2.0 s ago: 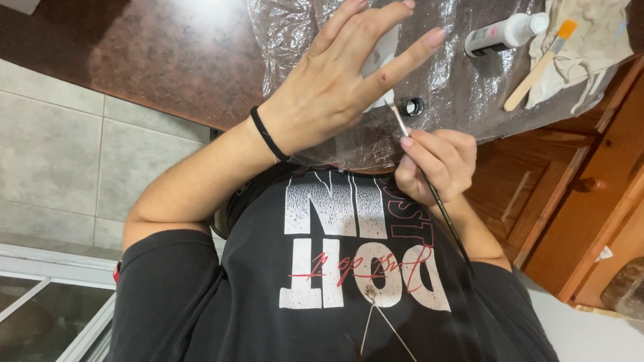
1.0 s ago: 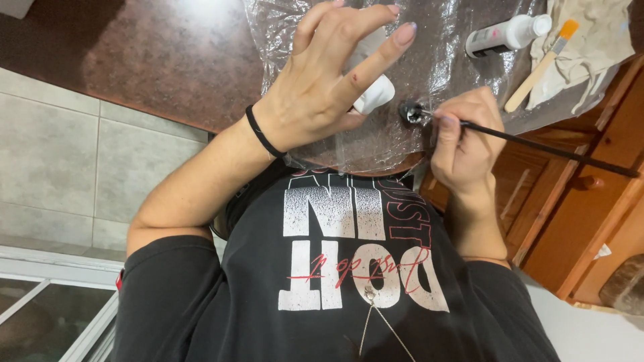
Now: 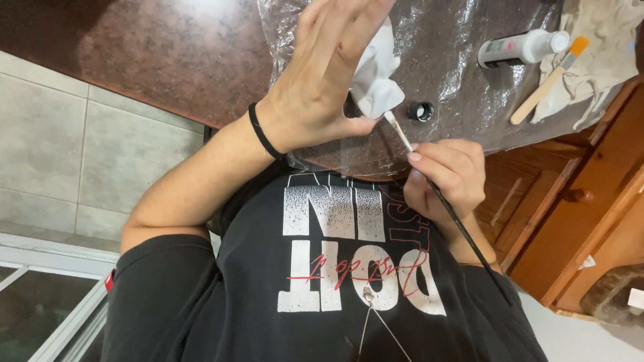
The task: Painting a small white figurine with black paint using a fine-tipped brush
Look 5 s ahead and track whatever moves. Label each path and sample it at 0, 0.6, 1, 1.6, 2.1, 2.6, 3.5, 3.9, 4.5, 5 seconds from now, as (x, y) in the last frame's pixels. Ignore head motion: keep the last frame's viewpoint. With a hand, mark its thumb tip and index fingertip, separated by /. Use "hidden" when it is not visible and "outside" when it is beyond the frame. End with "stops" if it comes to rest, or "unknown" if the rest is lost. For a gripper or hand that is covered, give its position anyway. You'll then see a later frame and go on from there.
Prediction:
long black fine-tipped paintbrush: (447, 206) (451, 203) (457, 204) (485, 200) (449, 212) (457, 216) (464, 200) (471, 214) (463, 201) (466, 203)
left hand: (379, 109)/(380, 10) (386, 106)/(376, 6) (385, 109)/(378, 5) (386, 109)/(385, 15) (390, 102)/(388, 15) (404, 118)/(392, 16) (403, 109)/(393, 18) (406, 113)/(395, 18) (403, 109)/(392, 21) (385, 89)/(393, 21)
right hand: (417, 168)/(413, 159) (419, 165)/(414, 155) (419, 169)/(413, 156) (448, 153)/(447, 147) (414, 166)/(412, 152) (414, 158)/(408, 152) (429, 138)/(418, 127) (420, 156)/(411, 151) (416, 144)/(409, 136) (418, 141)/(406, 137)

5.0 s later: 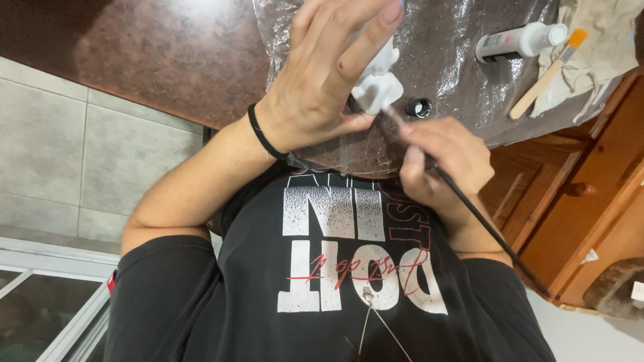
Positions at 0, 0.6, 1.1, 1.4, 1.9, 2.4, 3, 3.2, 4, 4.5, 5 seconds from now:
long black fine-tipped paintbrush: (466, 201) (475, 201) (480, 195) (474, 201) (462, 192) (456, 207) (489, 190) (445, 187) (461, 198) (455, 188) (451, 191)
left hand: (382, 87)/(386, 18) (378, 94)/(392, 22) (382, 99)/(395, 27) (378, 94)/(392, 29) (383, 66)/(391, 69) (402, 108)/(372, 28) (399, 105)/(366, 16) (400, 101)/(363, 11) (394, 106)/(359, 9) (398, 100)/(361, 7) (387, 99)/(363, 9)
right hand: (416, 138)/(404, 135) (427, 140)/(415, 131) (429, 136)/(417, 125) (412, 142)/(403, 137) (421, 148)/(412, 132) (415, 151)/(401, 148) (441, 141)/(432, 133) (416, 144)/(413, 132) (417, 148)/(413, 145) (417, 140)/(414, 131) (425, 139)/(418, 135)

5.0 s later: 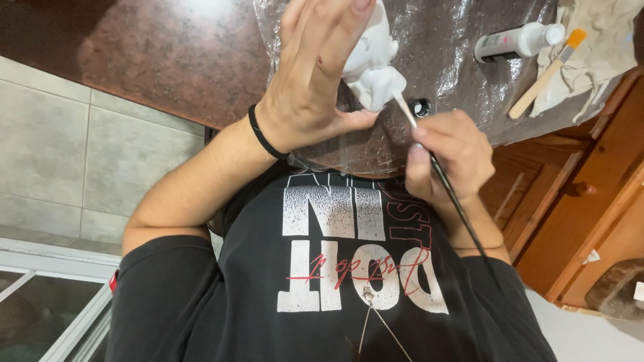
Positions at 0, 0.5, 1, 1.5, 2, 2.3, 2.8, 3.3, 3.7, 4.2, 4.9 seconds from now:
white girl figurine planter: (370, 54) (336, 6) (379, 21) (379, 21) (379, 21) (379, 21) (379, 21) (379, 21) (379, 21) (379, 21) (406, 31)
long black fine-tipped paintbrush: (450, 191) (533, 212) (530, 204) (535, 196) (517, 195) (469, 204) (452, 193) (460, 196) (455, 196) (509, 166) (561, 180)
small black paint cap: (421, 107) (421, 107) (421, 107) (421, 107) (378, 135) (367, 127) (364, 127) (363, 127) (363, 127) (359, 124) (376, 140)
left hand: (386, 100)/(361, 10) (405, 8)/(482, 16) (388, 51)/(470, 40) (407, 117)/(427, 66) (370, 136)/(377, 123) (359, 133)/(366, 117) (359, 131)/(365, 116) (359, 132)/(365, 116) (359, 131)/(365, 116) (358, 132)/(365, 104) (340, 84)/outside
right hand: (424, 139)/(416, 134) (509, 159)/(509, 154) (499, 148)/(495, 145) (521, 148)/(530, 151) (447, 174)/(433, 160) (399, 173)/(393, 153) (380, 164)/(375, 145) (386, 164)/(377, 144) (385, 161)/(380, 146) (473, 156)/(447, 144) (519, 161)/(502, 151)

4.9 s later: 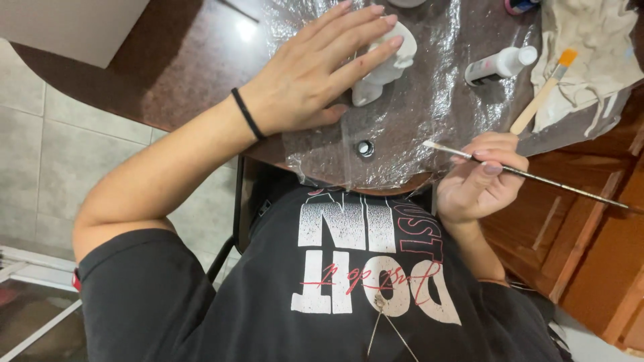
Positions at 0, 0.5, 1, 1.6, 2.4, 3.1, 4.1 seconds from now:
white girl figurine planter: (382, 64) (392, 69) (402, 42) (401, 22) (406, 18) (407, 6) (414, 5)
long black fine-tipped paintbrush: (533, 178) (558, 182) (535, 157) (528, 165) (517, 178) (501, 188) (506, 193)
left hand: (340, 112)/(396, 41) (379, 88)/(397, 24) (399, 106)/(401, 13) (397, 105)/(393, 12) (397, 97)/(398, 10) (400, 90)/(408, 16) (402, 90)/(409, 16)
right hand: (493, 164)/(481, 158) (518, 168)/(498, 158) (485, 136)/(463, 128) (465, 136)/(446, 132) (449, 138)/(436, 132) (432, 141)/(423, 132) (433, 147)/(421, 140)

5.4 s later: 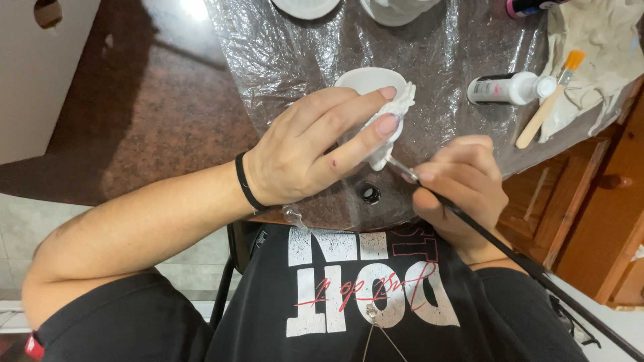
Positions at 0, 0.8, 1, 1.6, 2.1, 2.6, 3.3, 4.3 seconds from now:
white girl figurine planter: (380, 113) (376, 111) (373, 112) (368, 113) (364, 99) (371, 102) stops
long black fine-tipped paintbrush: (508, 252) (515, 229) (503, 248) (511, 255) (528, 252) (495, 269) (496, 270) (516, 258)
left hand: (371, 131)/(386, 121) (373, 137)/(380, 110) (379, 123)/(365, 88) (381, 132)/(352, 81) (372, 157)/(308, 27) (378, 158)/(313, 16) (379, 161)/(317, 26) (378, 158)/(314, 24)
right hand: (416, 200)/(419, 176) (438, 191)/(435, 171) (436, 199)/(427, 180) (440, 216)/(426, 194) (471, 206)/(455, 196) (435, 229)/(421, 203) (433, 220)/(421, 212) (453, 210)/(451, 199)

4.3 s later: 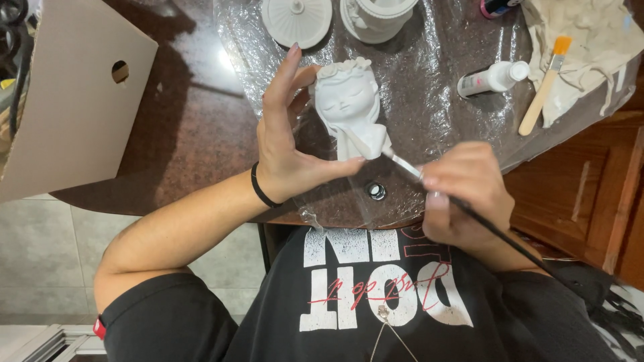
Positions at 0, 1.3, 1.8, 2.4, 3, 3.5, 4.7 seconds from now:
long black fine-tipped paintbrush: (498, 233) (497, 229) (511, 218) (510, 189) (499, 208) (489, 224) (481, 196)
left hand: (368, 157)/(290, 55) (365, 159)/(285, 58) (368, 150)/(292, 70) (371, 138)/(319, 111) (369, 149)/(305, 84) (366, 141)/(311, 92) (368, 139)/(313, 83)
right hand: (434, 194)/(432, 185) (429, 204)/(421, 197) (445, 188)/(437, 188) (443, 155)/(449, 153) (441, 176)/(430, 179) (420, 179)/(410, 180) (404, 183)/(399, 184)

